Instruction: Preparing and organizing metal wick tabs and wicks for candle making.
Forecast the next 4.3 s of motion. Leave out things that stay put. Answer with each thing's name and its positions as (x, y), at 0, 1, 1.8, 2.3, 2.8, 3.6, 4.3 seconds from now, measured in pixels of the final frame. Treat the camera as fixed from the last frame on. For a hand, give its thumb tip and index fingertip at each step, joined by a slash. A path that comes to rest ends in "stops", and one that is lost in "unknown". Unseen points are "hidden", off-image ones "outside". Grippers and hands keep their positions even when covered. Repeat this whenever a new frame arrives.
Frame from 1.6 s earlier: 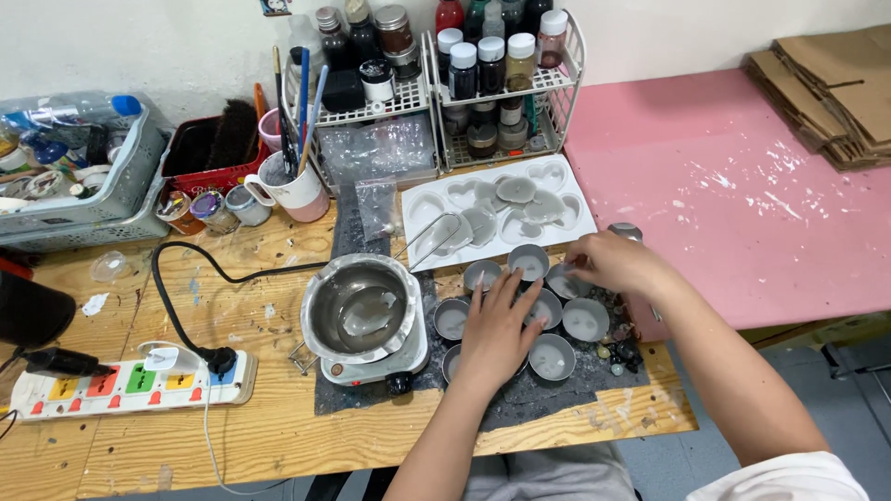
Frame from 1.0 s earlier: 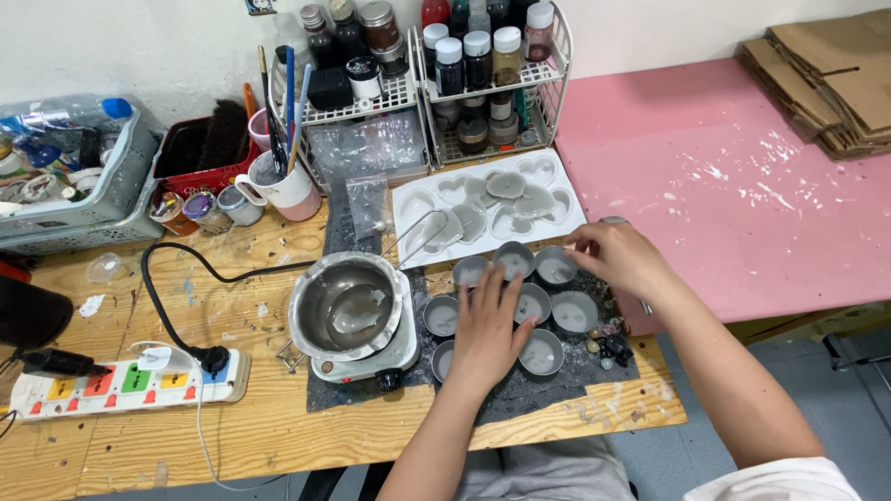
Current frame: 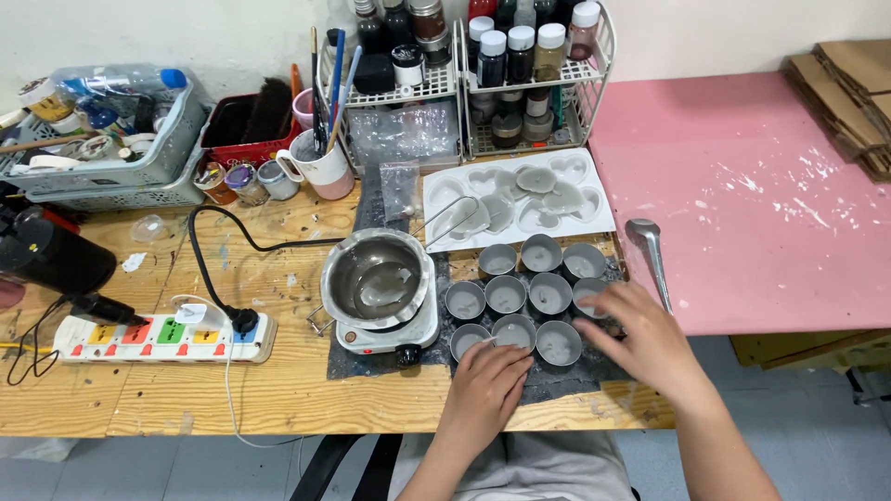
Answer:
small clear zip bag: (400, 191) (400, 191) (400, 191) (400, 191) (405, 187) (395, 187) (492, 131)
left hand: (523, 381)/(528, 360) (512, 380)/(520, 367) (514, 372)/(519, 361) (545, 325)/(538, 308) (551, 311)/(544, 290) (550, 319)/(544, 302) (550, 299)/(513, 246)
right hand: (579, 327)/(584, 305) (523, 342)/(517, 328) (528, 308)/(530, 299) (523, 233)/(519, 214) (435, 171)/(414, 172) (420, 171)/(410, 168) (521, 124)/(518, 114)

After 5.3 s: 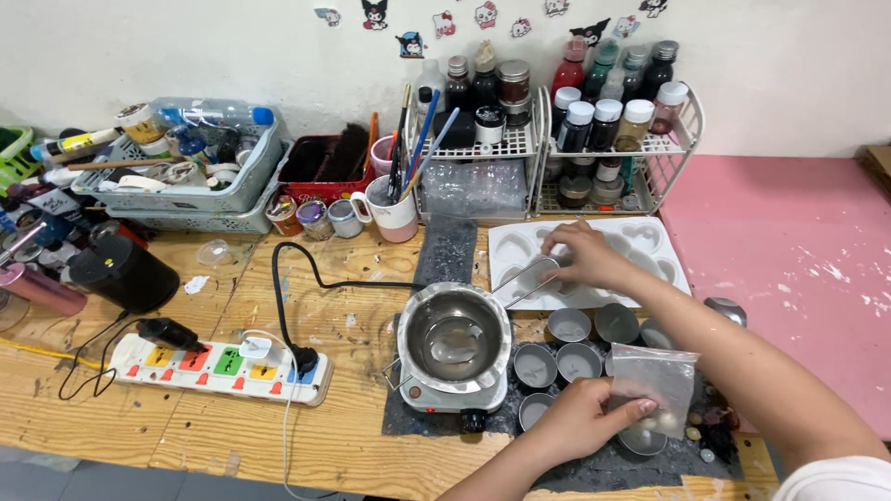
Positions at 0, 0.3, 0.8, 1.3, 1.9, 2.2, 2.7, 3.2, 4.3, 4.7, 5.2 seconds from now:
small clear zip bag: (651, 390) (656, 384) (642, 384) (641, 382) (643, 386) (666, 344) (665, 384) (674, 381) (702, 415) (681, 407) (682, 392)
flat grey wax piece: (546, 269) (568, 225) (457, 331) (452, 340) stops
left hand: (646, 409)/(657, 404) (648, 406)/(659, 398) (639, 404)/(646, 393) (640, 401)/(646, 393) (635, 401)/(627, 367) (627, 370)/(593, 327) (636, 387)/(644, 377) (680, 404)/(671, 399) (706, 459)/(710, 372) (659, 441)/(668, 367) (682, 429)/(680, 352)
right hand: (546, 284)/(547, 255) (587, 226)/(581, 217) (470, 315)/(469, 308) (477, 312)/(475, 305) (676, 365)/(661, 339) (699, 377)/(705, 368) (658, 412)/(674, 409) (670, 399)/(685, 391) (708, 427)/(709, 399) (716, 423)/(702, 411) (742, 416)/(740, 395)

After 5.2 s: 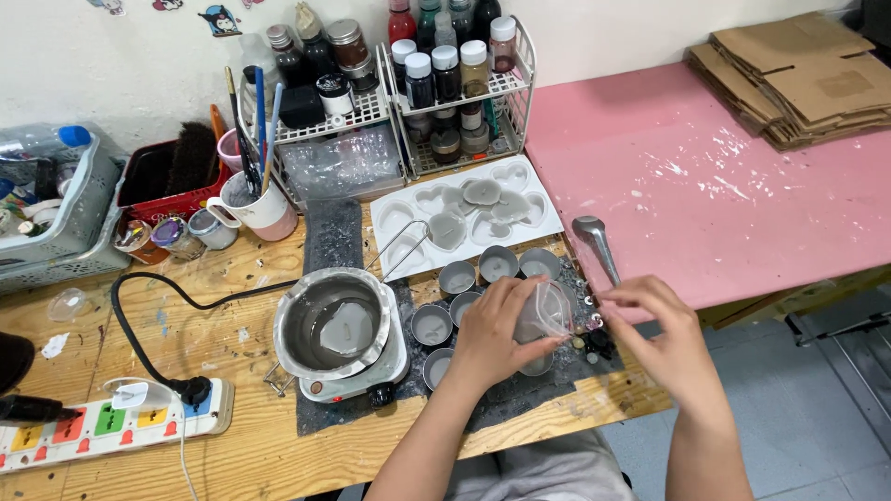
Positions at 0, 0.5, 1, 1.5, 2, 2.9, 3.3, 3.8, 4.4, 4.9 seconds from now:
right hand: (604, 317)/(601, 299) (604, 339)/(605, 324) (594, 304)/(593, 289) (580, 334)/(580, 320) (581, 312)/(582, 290) (582, 310)/(583, 282) (588, 336)/(588, 322) (579, 346)/(582, 331) (586, 312)/(579, 295) (600, 367)/(594, 350)

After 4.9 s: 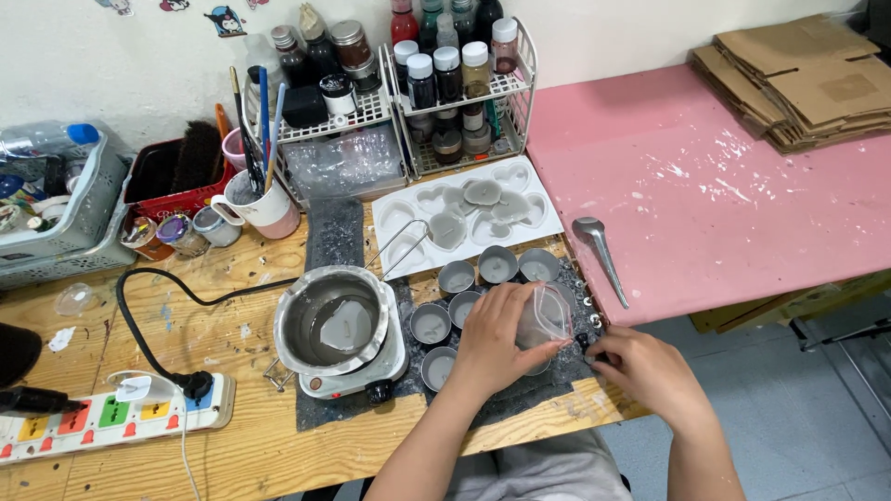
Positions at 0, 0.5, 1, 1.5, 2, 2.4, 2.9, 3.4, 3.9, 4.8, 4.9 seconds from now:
small clear zip bag: (543, 317) (546, 321) (523, 303) (533, 310) (539, 314) (539, 315) (547, 322) stops
left hand: (563, 346)/(536, 284) (566, 351)/(539, 288) (546, 328)/(515, 273) (555, 333)/(524, 281) (558, 341)/(532, 282) (561, 340)/(529, 284) (566, 351)/(542, 288) stops
right hand: (598, 369)/(592, 352) (590, 334)/(590, 312) (591, 351)/(587, 328) (591, 312)/(586, 292) (609, 354)/(616, 341) (605, 358)/(613, 336) (594, 319)/(582, 295) (597, 354)/(603, 342) (592, 314)/(587, 293) (597, 337)/(605, 332) (605, 334)/(611, 326)

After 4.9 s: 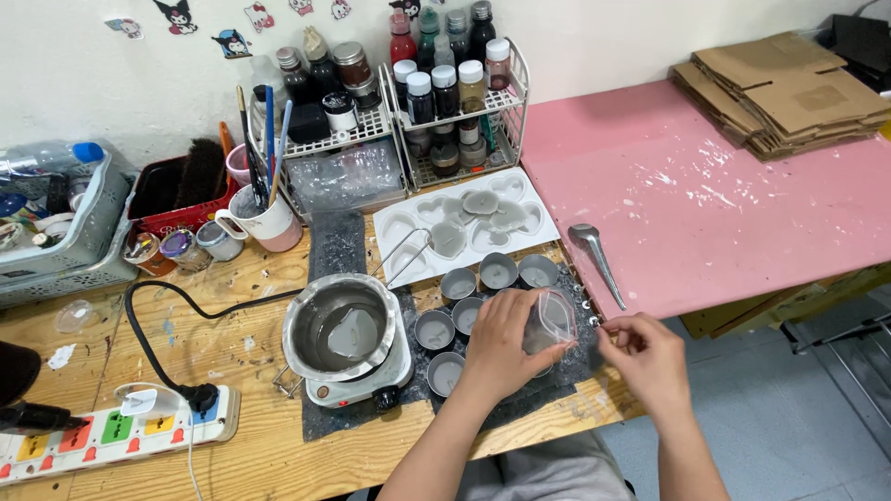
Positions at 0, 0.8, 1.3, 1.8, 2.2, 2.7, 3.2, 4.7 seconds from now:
small clear zip bag: (548, 323) (536, 317) (520, 309) (520, 309) (532, 316) (531, 319) (535, 324) (565, 188)
left hand: (567, 348)/(541, 292) (555, 327)/(531, 294) (515, 291)/(514, 291) (526, 299)/(516, 300) (538, 309)/(531, 303) (520, 306)/(528, 311) (509, 303)/(525, 306) (525, 387)/(533, 386)
right hand: (602, 334)/(608, 326) (550, 301)/(549, 295) (531, 302)/(531, 298) (541, 305)/(540, 301) (548, 305)/(544, 303) (556, 310)/(546, 306) (533, 331)/(537, 311) (567, 245)/(568, 239)

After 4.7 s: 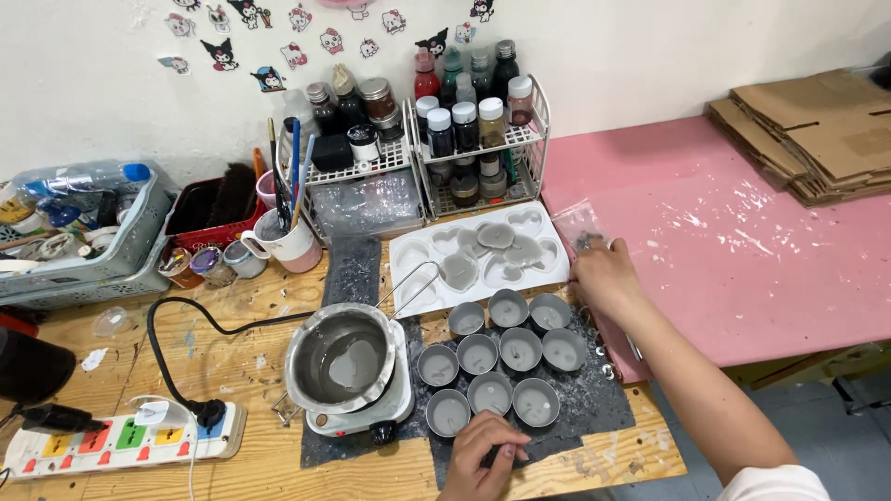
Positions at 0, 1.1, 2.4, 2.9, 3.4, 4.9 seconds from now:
metal spoon: (635, 345) (635, 345) (610, 309) (665, 317) (637, 274) (616, 293)
left hand: (515, 439)/(523, 440) (513, 449)/(521, 448) (555, 462)/(567, 454) (630, 422)/(628, 410) (685, 363)/(661, 319) (668, 359)/(649, 313)
right hand: (577, 288)/(580, 281) (666, 318)/(672, 326) (626, 320)/(647, 320) (667, 325)/(691, 322) (666, 287)/(662, 264) (633, 302)/(648, 291)

